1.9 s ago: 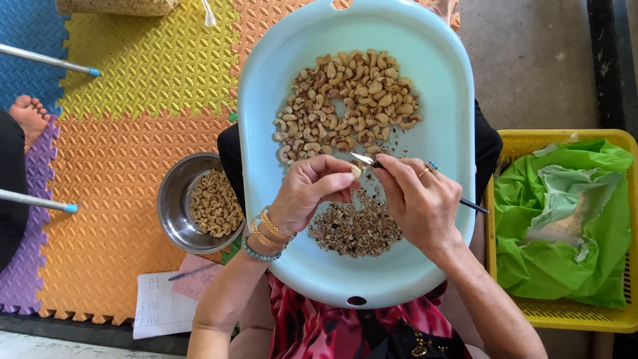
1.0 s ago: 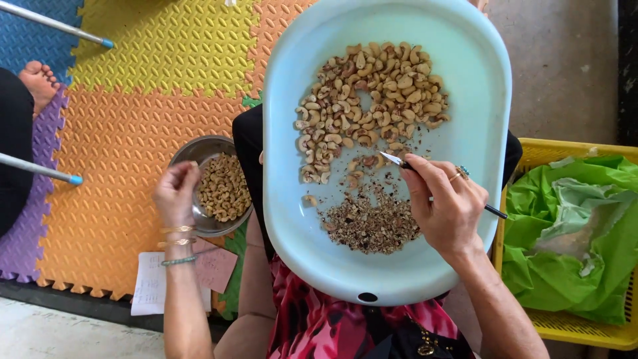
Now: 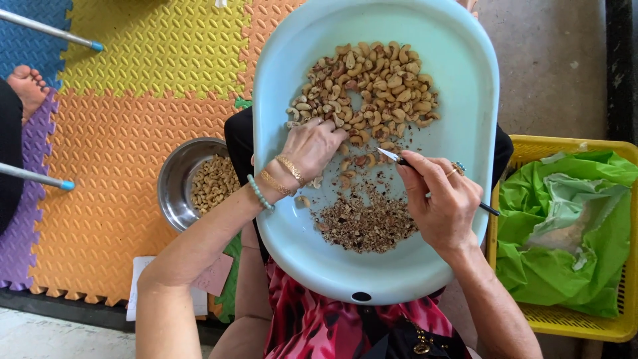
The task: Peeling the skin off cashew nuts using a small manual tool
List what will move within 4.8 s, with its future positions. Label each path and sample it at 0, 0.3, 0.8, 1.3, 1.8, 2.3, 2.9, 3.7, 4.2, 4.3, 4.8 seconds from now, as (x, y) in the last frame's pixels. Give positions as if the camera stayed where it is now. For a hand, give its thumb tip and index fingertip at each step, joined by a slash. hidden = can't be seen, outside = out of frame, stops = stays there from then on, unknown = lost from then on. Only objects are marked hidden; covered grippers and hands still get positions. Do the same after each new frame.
small black-handled peeling knife: (402, 161) (400, 160) (399, 160) (388, 167) (384, 173) (386, 172) (384, 174) (382, 176) (390, 174) (389, 175) (383, 180)
cashew nut: hidden hidden hidden (357, 148) (356, 155) (356, 149) (357, 153) (355, 156) (359, 162) stops
left hand: (326, 141)/(335, 142) (367, 158)/(369, 148) (338, 146)/(347, 141) (354, 166)/(359, 139) (354, 175)/(358, 144) (348, 155)/(358, 139) (346, 157)/(355, 141) (361, 179)/(358, 144) stops
right hand: (406, 161)/(405, 152) (405, 161)/(404, 152) (406, 161)/(404, 152) (394, 169)/(393, 161) (387, 175)/(385, 167) (390, 173)/(387, 164) (389, 175)/(388, 167) (389, 177)/(388, 167) (393, 176)/(391, 166) (392, 177)/(390, 167) (389, 180)/(386, 170)

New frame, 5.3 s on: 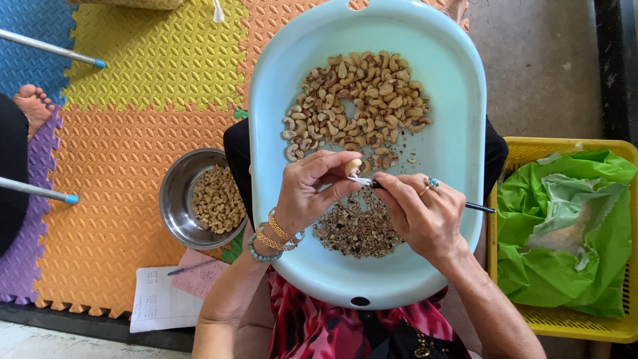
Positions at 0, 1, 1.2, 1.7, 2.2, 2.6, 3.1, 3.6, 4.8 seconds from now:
small black-handled peeling knife: (375, 183) (371, 187) (372, 185) (375, 181) (382, 178) (387, 175) (371, 178) stops
left hand: (358, 184)/(355, 154) (358, 194)/(358, 164) (359, 194)/(358, 165) (357, 193)/(353, 164) (350, 175)/(349, 166) (356, 183)/(354, 167) (345, 176)/(340, 162) stops
right hand: (384, 185)/(380, 175) (377, 187)/(376, 179) (378, 185)/(375, 175) (381, 183)/(378, 171) (379, 180)/(382, 169) (379, 174)/(375, 166) stops

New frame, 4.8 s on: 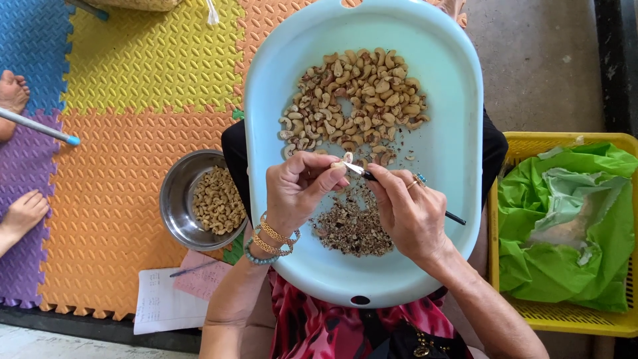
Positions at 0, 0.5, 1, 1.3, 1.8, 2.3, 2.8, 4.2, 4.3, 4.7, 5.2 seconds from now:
small black-handled peeling knife: (369, 176) (368, 176) (372, 174) (370, 174) (373, 173) (368, 176) (367, 175) (367, 169) (374, 165) (378, 178) (395, 166)
cashew nut: (343, 163) (342, 163) (345, 165) (347, 166) (343, 163) (342, 164) (342, 166) (342, 165) (342, 166) (353, 182) (357, 176)
left hand: (341, 173)/(335, 163) (340, 173)/(336, 162) (347, 177)/(340, 165) (347, 178)/(342, 167) (345, 176)/(339, 165) (340, 175)/(335, 164) (342, 176)/(336, 165) (338, 175)/(335, 166) (336, 175)/(334, 167) (343, 172)/(351, 173) (355, 188)/(353, 174)
right hand: (375, 178)/(370, 165) (374, 178)/(370, 167) (379, 175)/(374, 164) (377, 176)/(372, 165) (380, 175)/(374, 164) (374, 178)/(368, 168) (374, 177)/(370, 166) (376, 173)/(370, 162) (383, 168)/(377, 157) (363, 183)/(360, 173) (387, 168)/(382, 157)

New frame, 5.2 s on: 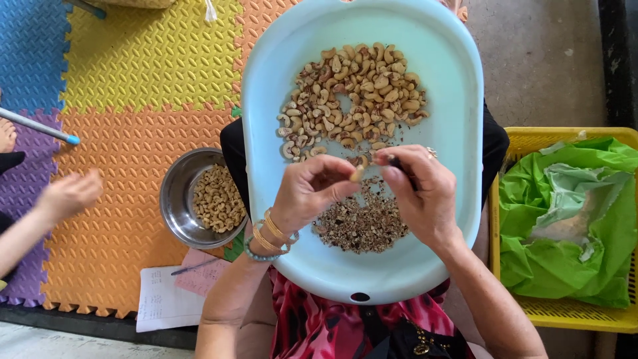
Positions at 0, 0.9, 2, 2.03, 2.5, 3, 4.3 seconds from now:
small black-handled peeling knife: (396, 164) (370, 176) (386, 162) stops
cashew nut: (357, 174) (349, 166) (231, 149) (228, 149) hidden hidden hidden
left hand: (355, 186)/(353, 171) (350, 174)/(343, 166) (248, 154)/(239, 136) (230, 157)/(220, 141) (190, 167)/(175, 158) (330, 190)/(322, 198) (344, 152)/(347, 138)
right hand: (387, 166)/(382, 155) (375, 176)/(369, 163) (390, 168)/(376, 151) (391, 167)/(377, 151) (390, 165)/(379, 151) stops

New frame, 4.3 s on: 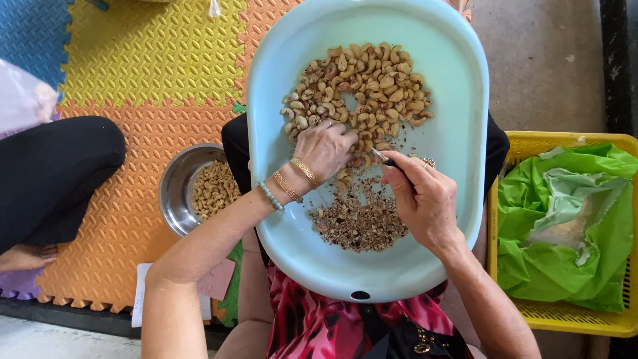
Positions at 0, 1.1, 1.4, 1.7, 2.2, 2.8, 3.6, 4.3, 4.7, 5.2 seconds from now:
small black-handled peeling knife: (389, 162) (406, 169) (406, 169) (386, 167) (380, 170) (380, 171) (383, 168) (381, 169) (380, 167) (387, 161)
cashew nut: hidden (382, 164) (379, 171) (368, 156) (363, 152) (361, 152) (362, 152) (362, 152) (361, 152) (358, 163)
left hand: (346, 153)/(350, 139) (373, 164)/(377, 160) (369, 175)/(375, 163) (360, 166)/(366, 149) (359, 165)/(358, 144) (358, 168)/(354, 145) (355, 167)/(356, 147) (357, 166)/(357, 148) (356, 166)/(356, 148) (357, 177)/(355, 158)
right hand: (390, 166)/(381, 154) (389, 168)/(387, 162) (384, 172)/(384, 167) (392, 172)/(380, 158) (385, 174)/(376, 161) (384, 173)/(377, 161) (389, 171)/(379, 159) (384, 172)/(377, 162) (383, 170)/(377, 158) (394, 168)/(382, 152)

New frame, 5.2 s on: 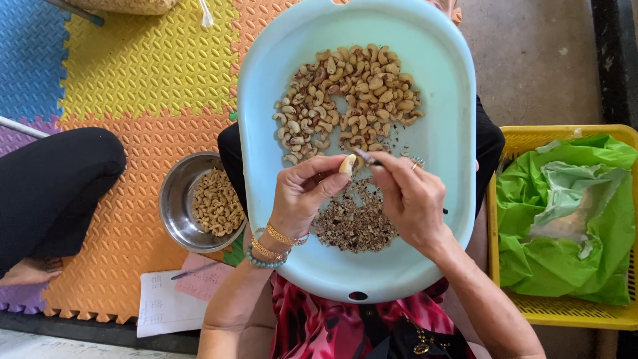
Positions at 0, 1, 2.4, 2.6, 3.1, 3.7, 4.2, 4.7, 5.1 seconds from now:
small black-handled peeling knife: (374, 162) (365, 174) (363, 177) (365, 176) (366, 172) (372, 167) (369, 169) (368, 170) (364, 177)
left hand: (346, 179)/(343, 159) (346, 175)/(340, 159) (341, 173)/(339, 155) (340, 175)/(338, 158) (342, 173)/(337, 158) (334, 173)/(345, 156) (340, 174)/(349, 160) (354, 191)/(353, 161) (338, 180)/(346, 157)
right hand: (382, 168)/(369, 153) (370, 177)/(359, 163) (368, 179)/(361, 171) (369, 177)/(361, 167) (369, 176)/(362, 161) (374, 171)/(362, 159) (375, 172)/(364, 159) (372, 174)/(363, 162) (368, 180)/(357, 168)

